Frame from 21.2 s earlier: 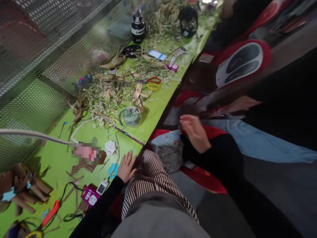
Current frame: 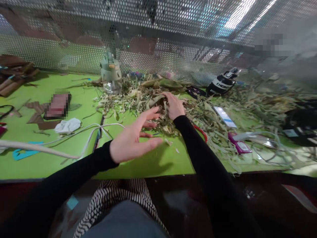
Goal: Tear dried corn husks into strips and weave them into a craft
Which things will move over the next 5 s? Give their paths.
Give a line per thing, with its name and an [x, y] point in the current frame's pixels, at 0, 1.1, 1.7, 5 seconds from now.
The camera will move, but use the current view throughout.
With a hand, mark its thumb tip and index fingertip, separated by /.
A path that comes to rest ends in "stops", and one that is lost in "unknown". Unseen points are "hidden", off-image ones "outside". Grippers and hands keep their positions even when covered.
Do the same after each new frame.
bundle of dried corn husks: hidden [146, 90] [154, 103] [154, 116]
left hand: [162, 138]/[156, 110] [151, 92]/[150, 92] [153, 106]/[151, 103] [157, 108]/[158, 109]

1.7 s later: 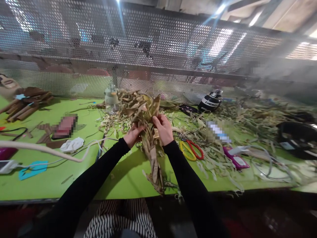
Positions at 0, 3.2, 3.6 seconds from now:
bundle of dried corn husks: [148, 122] [148, 134] [146, 132]
left hand: [146, 125]/[146, 123] [150, 126]/[152, 127] [147, 123]/[150, 125]
right hand: [154, 116]/[154, 119] [155, 123]/[153, 125] [166, 127]/[159, 127]

